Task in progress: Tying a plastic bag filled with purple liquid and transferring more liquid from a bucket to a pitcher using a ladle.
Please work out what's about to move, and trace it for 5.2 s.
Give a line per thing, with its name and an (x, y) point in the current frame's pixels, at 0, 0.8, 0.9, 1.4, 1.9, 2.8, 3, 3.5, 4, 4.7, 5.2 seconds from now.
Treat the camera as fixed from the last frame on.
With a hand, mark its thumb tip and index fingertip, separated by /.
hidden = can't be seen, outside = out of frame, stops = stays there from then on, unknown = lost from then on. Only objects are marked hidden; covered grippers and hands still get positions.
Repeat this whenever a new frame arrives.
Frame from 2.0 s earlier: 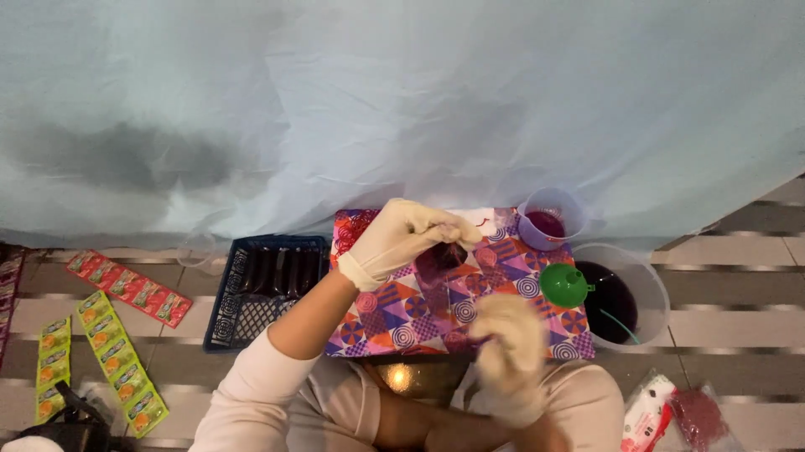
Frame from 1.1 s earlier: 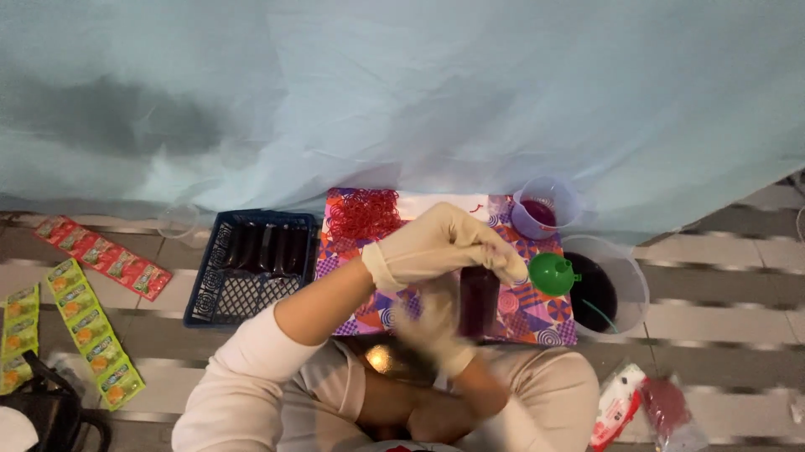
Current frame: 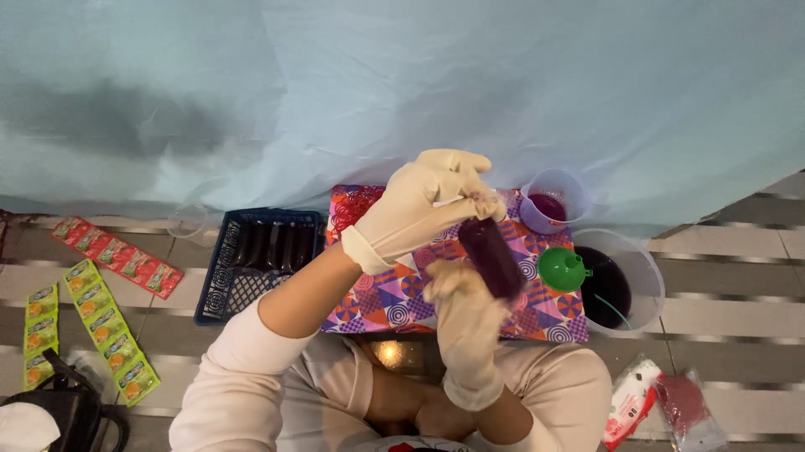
plastic bag of purple liquid: (492, 256) (466, 276) (473, 313) (460, 291) (467, 303) (440, 284) (440, 348) (440, 321) (479, 316) (454, 313) (429, 353)
left hand: (480, 213)/(481, 215) (491, 262)/(474, 274) (511, 279)/(510, 272) (494, 277)/(494, 275) (494, 301)/(503, 291) (470, 280)/(471, 269) (484, 326)/(489, 307) (486, 291)/(489, 277) (494, 309)/(494, 295) (469, 244)/(483, 257) (460, 312)/(459, 337)
right hand: (495, 302)/(447, 297) (520, 312)/(516, 313) (494, 269)/(500, 261) (511, 296)/(516, 309) (525, 309)/(524, 306) (391, 372)/(419, 356) (456, 301)/(484, 287) (459, 277)/(466, 264) (500, 280)/(501, 260) (445, 318)/(441, 290) (491, 329)/(488, 326)

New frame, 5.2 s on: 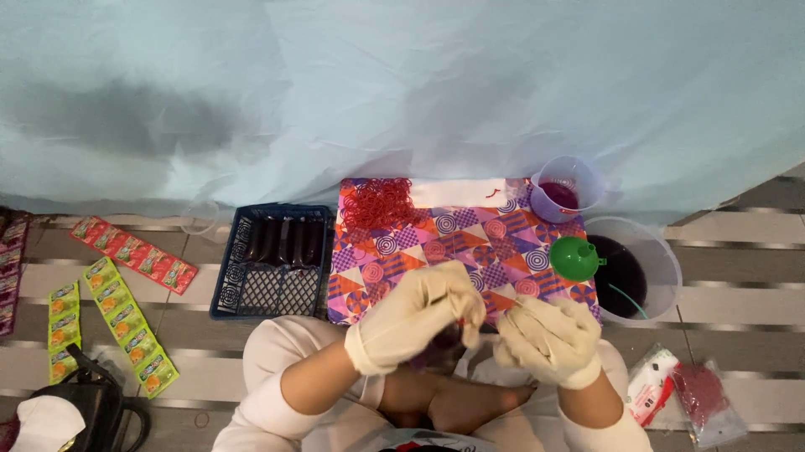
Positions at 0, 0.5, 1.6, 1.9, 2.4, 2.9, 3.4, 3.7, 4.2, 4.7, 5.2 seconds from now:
plastic bag of purple liquid: (440, 345) (506, 389) (458, 294) (449, 293) (444, 311) (446, 283) (448, 290) (452, 293) (465, 301) (465, 301) (455, 294)
left hand: (472, 305)/(471, 330) (530, 327)/(532, 327) (451, 274)/(448, 279) (443, 274)/(431, 295) (440, 280)/(445, 305) (411, 288)/(447, 320) (448, 282)/(450, 275) (443, 283)/(437, 270) (451, 334)/(442, 312) (451, 314)/(442, 306) (427, 282)/(457, 280)
right hand: (502, 320)/(499, 317) (558, 366)/(555, 328) (465, 267)/(467, 250) (449, 284)/(457, 259) (451, 283)/(444, 270) (458, 277)/(462, 251) (454, 286)/(450, 267) (455, 282)/(452, 274) (475, 273)/(465, 270) (480, 276)/(469, 281) (477, 273)/(463, 279)

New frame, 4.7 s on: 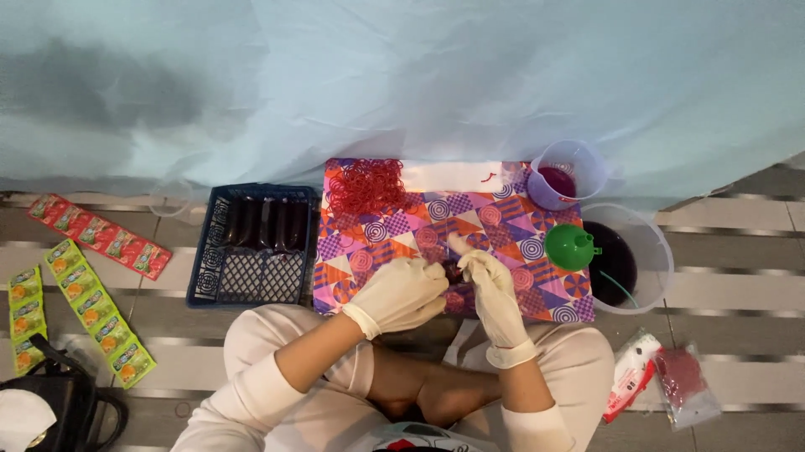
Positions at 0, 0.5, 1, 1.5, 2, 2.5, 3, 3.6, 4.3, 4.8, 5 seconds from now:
plastic bag of purple liquid: (455, 284) (446, 277) (451, 287) (454, 290) (442, 274) (440, 276) (439, 275) (437, 290) (442, 294) (432, 294) (433, 296)
left hand: (441, 298)/(431, 290) (418, 265)/(449, 263) (429, 297)/(454, 280) (439, 294)/(459, 269) (446, 305)/(461, 270) (449, 307)/(460, 279) (446, 309)/(457, 288) (417, 275)/(446, 275) (440, 276)/(448, 250) (429, 280)/(434, 269) (432, 282)/(435, 275)
right hand: (471, 259)/(460, 263) (468, 255)/(454, 262) (468, 261)/(453, 267) (463, 268)/(472, 244) (468, 255)/(483, 243) (467, 264)/(475, 251) (472, 258)/(480, 237) (454, 269)/(468, 236) (442, 283)/(470, 241) (436, 285)/(455, 243) (436, 284)/(452, 246)

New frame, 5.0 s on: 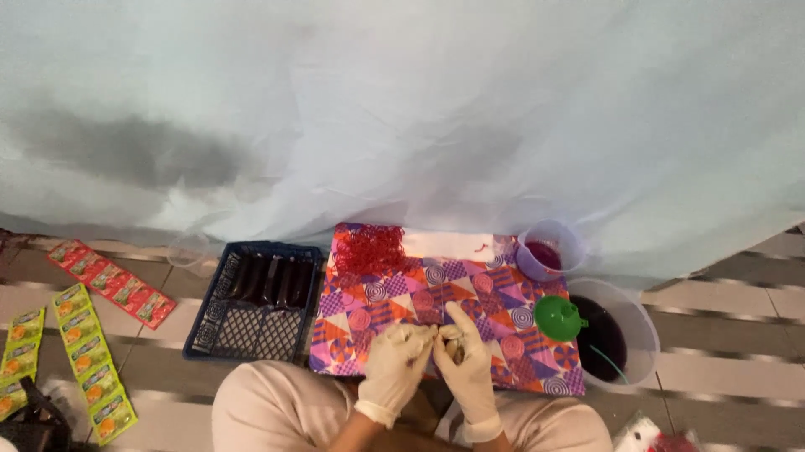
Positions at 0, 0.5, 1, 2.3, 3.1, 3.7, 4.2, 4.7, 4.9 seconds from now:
plastic bag of purple liquid: (431, 354) (429, 341) (430, 331) (437, 333) (424, 340) (428, 438) (450, 425) (469, 364) (466, 356)
left hand: (431, 341)/(434, 333) (436, 337)/(437, 330) (431, 330)/(428, 329) (434, 321)/(432, 319) (421, 320)/(430, 317) (440, 399)/(441, 390) (462, 370)/(467, 364) (444, 328)/(463, 317) (456, 388)/(461, 349)
right hand: (435, 342)/(450, 304) (437, 345)/(451, 304) (434, 347)/(441, 306) (446, 321)/(453, 291) (425, 355)/(448, 311) (445, 437)/(428, 426) (461, 409)/(438, 392) (470, 361)/(473, 340) (463, 361)/(475, 346)

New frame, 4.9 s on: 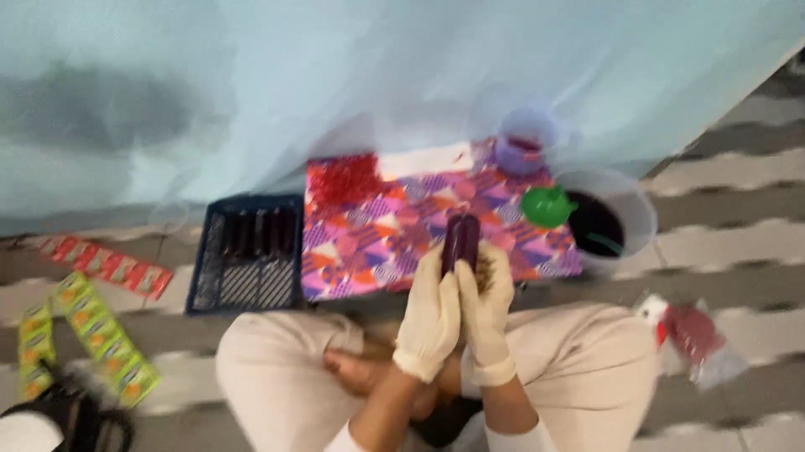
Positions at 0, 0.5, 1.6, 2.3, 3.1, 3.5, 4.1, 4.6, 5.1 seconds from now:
plastic bag of purple liquid: (459, 251) (422, 247) (424, 228) (439, 234) (444, 227) (428, 206) (430, 212) (431, 218) (451, 233)
left hand: (450, 275)/(452, 241) (402, 256)/(424, 236) (406, 238)/(428, 232) (414, 217)/(423, 204) (443, 246)/(435, 222) (416, 223)/(422, 209) (426, 224)/(424, 208) (414, 230)/(427, 213) (457, 246)/(454, 219)
right hand: (459, 261)/(469, 246) (464, 273)/(455, 261) (438, 263)/(435, 225) (419, 250)/(413, 218) (482, 237)/(477, 215) (423, 266)/(421, 224) (436, 227)/(440, 184) (439, 273)/(433, 244) (466, 226)/(464, 182)

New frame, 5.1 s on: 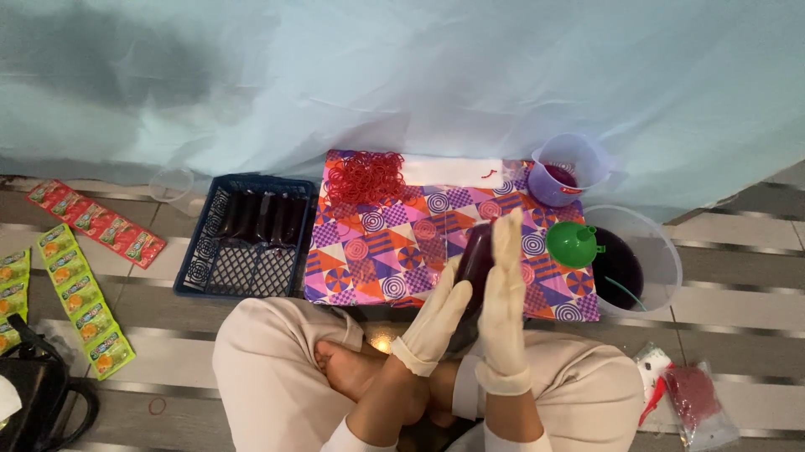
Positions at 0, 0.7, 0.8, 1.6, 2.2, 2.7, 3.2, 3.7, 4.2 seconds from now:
plastic bag of purple liquid: (473, 267) (477, 274) (488, 264) (295, 243) (290, 265) (297, 269) (296, 285) (295, 279) (292, 270)
left hand: (476, 281)/(475, 248) (436, 262)/(483, 276) (448, 260)/(480, 274) (291, 277)/(281, 253) (283, 288)/(280, 284) (280, 288)/(283, 291) (275, 291)/(282, 290) (271, 248)/(271, 218) (473, 273)/(480, 236)
right hand: (493, 266)/(497, 218) (500, 255)/(509, 207) (512, 245)/(529, 201) (297, 219)/(294, 204) (292, 247)/(290, 244) (289, 232)/(289, 240) (304, 256)/(305, 262) (277, 251)/(273, 235) (501, 275)/(512, 243)

